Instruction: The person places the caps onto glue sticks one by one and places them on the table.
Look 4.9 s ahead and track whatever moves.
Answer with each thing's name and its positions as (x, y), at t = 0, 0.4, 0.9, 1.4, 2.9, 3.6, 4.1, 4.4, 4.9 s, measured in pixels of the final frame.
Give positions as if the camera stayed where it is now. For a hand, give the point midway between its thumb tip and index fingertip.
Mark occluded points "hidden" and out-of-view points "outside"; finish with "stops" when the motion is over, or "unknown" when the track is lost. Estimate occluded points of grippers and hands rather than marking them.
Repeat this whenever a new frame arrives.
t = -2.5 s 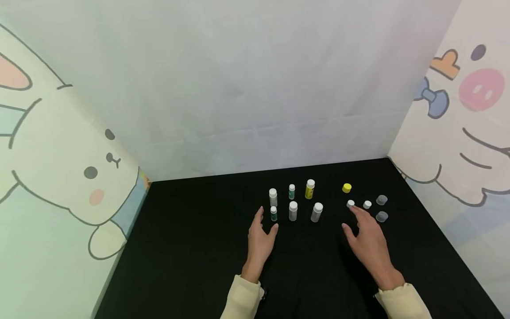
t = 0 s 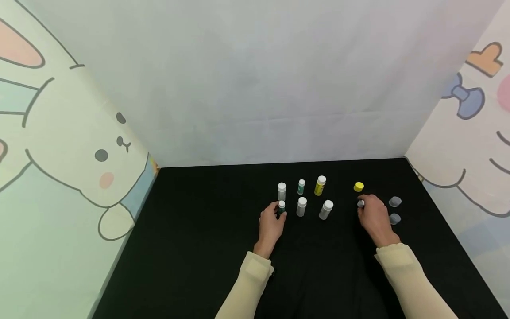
small green glue stick: (281, 208) (282, 208) (281, 207) (282, 207) (277, 211) (276, 216) (275, 217) stops
small white cap: (361, 204) (360, 203) (360, 202) (361, 203) (343, 201) (303, 209) (293, 211) (289, 213) (283, 216)
left hand: (284, 209) (285, 208) (285, 209) (285, 209) (280, 214) (279, 217) (277, 218) stops
right hand: (364, 206) (364, 204) (364, 202) (364, 203) (346, 201) (306, 211) (295, 214) (290, 215) (285, 219)

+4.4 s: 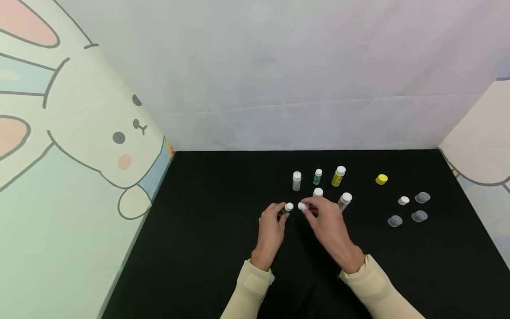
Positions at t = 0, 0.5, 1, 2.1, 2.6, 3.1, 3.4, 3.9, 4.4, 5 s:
small green glue stick: (287, 209) (287, 212) (287, 215) (282, 217) (269, 210) (259, 209) (251, 207) (238, 196) (233, 191) (233, 189)
small white cap: (303, 206) (296, 209) (293, 211) (287, 213) (274, 205) (264, 203) (255, 200) (241, 187) (235, 183) (234, 185)
left hand: (289, 211) (289, 213) (289, 216) (282, 223) (272, 216) (263, 215) (254, 210) (239, 200) (232, 195) (233, 196)
right hand: (304, 208) (298, 212) (293, 214) (288, 214) (284, 215) (265, 204) (255, 200) (240, 188) (233, 184) (233, 186)

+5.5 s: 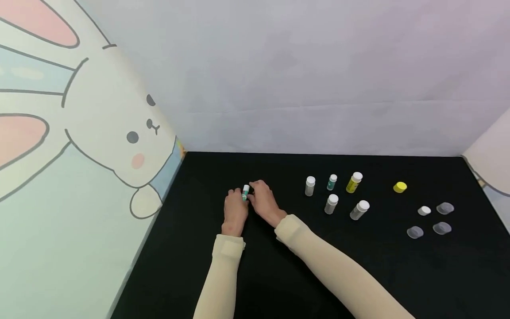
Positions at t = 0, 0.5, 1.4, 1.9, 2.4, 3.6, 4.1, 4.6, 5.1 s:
left hand: (244, 199) (245, 200) (268, 205) (284, 208) (303, 214) (327, 208) (331, 208) (334, 207) (336, 207)
right hand: (249, 190) (253, 198) (276, 210) (292, 218) (315, 227) (386, 228) (408, 227) (413, 230) (416, 232)

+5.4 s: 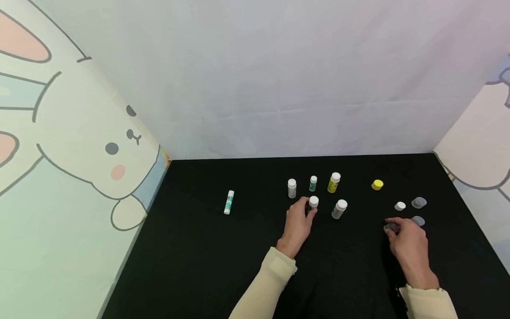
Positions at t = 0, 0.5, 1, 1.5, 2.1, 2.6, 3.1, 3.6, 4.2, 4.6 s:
white glue stick: (312, 205) (311, 207) (308, 211) (305, 216) (301, 219) (297, 221) stops
clear plastic cap: (391, 228) (387, 225) (374, 221) (358, 221) (331, 217) (313, 216) (305, 218) stops
left hand: (318, 208) (316, 211) (311, 215) (309, 219) (304, 223) (299, 223) stops
right hand: (394, 228) (391, 225) (379, 224) (362, 222) (334, 217) (316, 217) (308, 219) stops

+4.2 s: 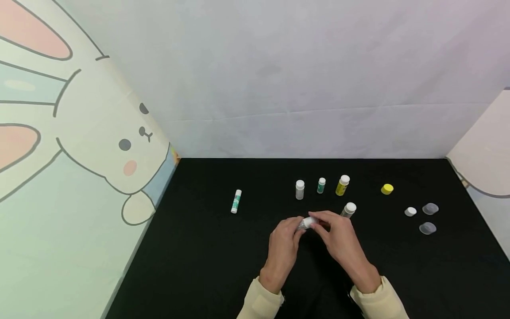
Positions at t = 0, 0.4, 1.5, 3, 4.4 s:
white glue stick: (304, 225) (305, 225) (299, 222) (262, 206) (247, 194)
clear plastic cap: (312, 221) (313, 221) (305, 218) (267, 198) (250, 191)
left hand: (307, 228) (307, 228) (301, 225) (261, 210) (248, 205)
right hand: (312, 222) (313, 222) (306, 219) (268, 196) (248, 192)

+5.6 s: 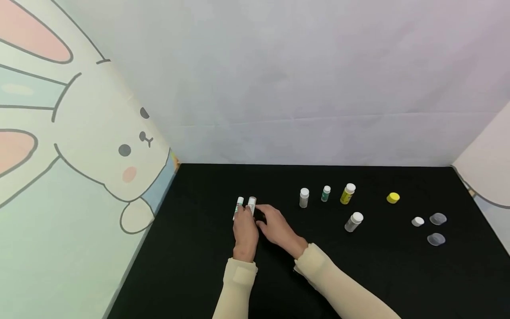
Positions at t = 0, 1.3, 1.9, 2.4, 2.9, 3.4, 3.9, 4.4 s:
left hand: (250, 214) (288, 220) (314, 226) (333, 227) (347, 228) (351, 225) (357, 226) (362, 225)
right hand: (257, 216) (327, 240) (363, 246) (403, 241) (444, 236) stops

